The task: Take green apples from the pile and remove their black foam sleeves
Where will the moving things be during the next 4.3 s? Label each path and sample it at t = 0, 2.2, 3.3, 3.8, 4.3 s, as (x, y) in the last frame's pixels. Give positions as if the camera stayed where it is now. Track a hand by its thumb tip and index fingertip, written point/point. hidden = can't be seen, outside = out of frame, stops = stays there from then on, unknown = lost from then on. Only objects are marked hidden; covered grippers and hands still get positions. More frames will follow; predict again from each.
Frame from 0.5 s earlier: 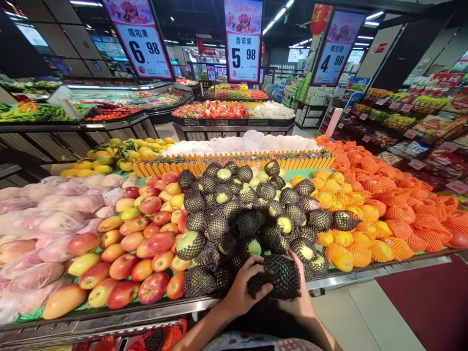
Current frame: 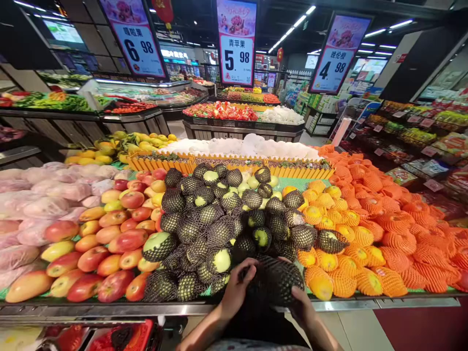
green apple: hidden (291, 186) (256, 300) (224, 273) (211, 281)
black foam net sleeve: (276, 281) hidden (248, 261) (242, 259) (235, 258)
right hand: (293, 286)/(280, 258) (289, 196)/(285, 178) (257, 331)/(249, 278) (216, 307)/(226, 258) (228, 272)/(224, 266)

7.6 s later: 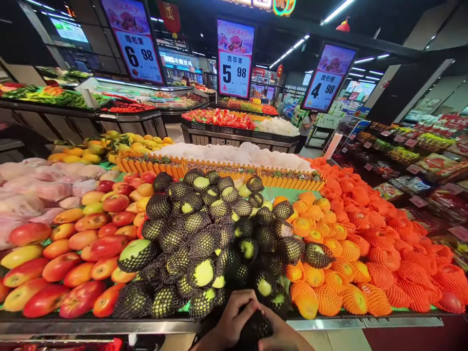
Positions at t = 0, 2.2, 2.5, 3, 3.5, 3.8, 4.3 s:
green apple in black foam sleeve: (254, 184) (265, 183) (265, 184) (264, 185) (265, 186) (267, 192) (267, 191)
left hand: (257, 299)/(261, 316) (245, 266)/(250, 269) (247, 264)/(252, 268) (237, 275)/(244, 276) (231, 284)/(238, 285) (235, 290)/(243, 290) (166, 338)/(171, 332)
right hand: outside/(242, 304) (263, 176)/(270, 172) (262, 176)/(271, 172) (263, 175)/(274, 170) (265, 181)/(268, 179) (265, 198)/(269, 189) (265, 283)/(245, 266)

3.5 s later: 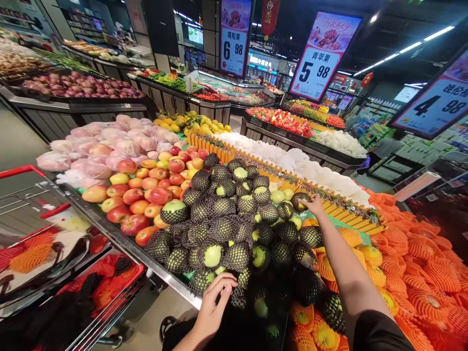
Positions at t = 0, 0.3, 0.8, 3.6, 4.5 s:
black foam net sleeve: hidden hidden hidden (75, 262) (164, 293)
left hand: (230, 284)/(237, 289) (232, 293)/(239, 297) (166, 292)/(172, 289) (74, 265)/(93, 263) (152, 291)/(175, 278)
right hand: (303, 196)/(308, 196) (297, 214)/(305, 206) (264, 308)/(251, 276) (82, 272)/(94, 266) (185, 310)/(188, 287)

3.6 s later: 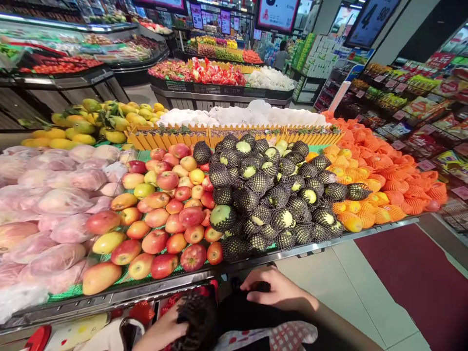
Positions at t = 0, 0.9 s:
black foam net sleeve: (196, 318) (301, 256)
left hand: (200, 319)/(208, 304) (297, 260)/(290, 246)
right hand: (247, 300)/(240, 292) (322, 249)/(310, 239)

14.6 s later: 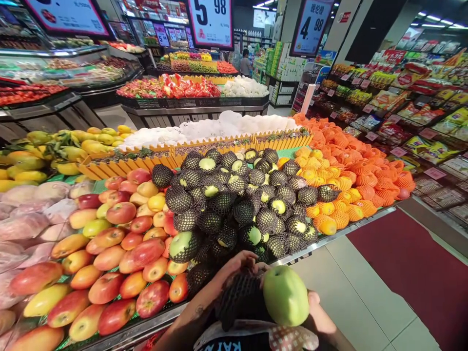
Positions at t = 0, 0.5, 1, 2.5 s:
black foam net sleeve: (238, 295) (259, 285) (332, 269) (338, 246)
green apple: hidden hidden (329, 234) (324, 227)
left hand: (241, 262)/(254, 263) (260, 276)/(252, 269) (338, 255)/(330, 252) (310, 224)/(321, 224)

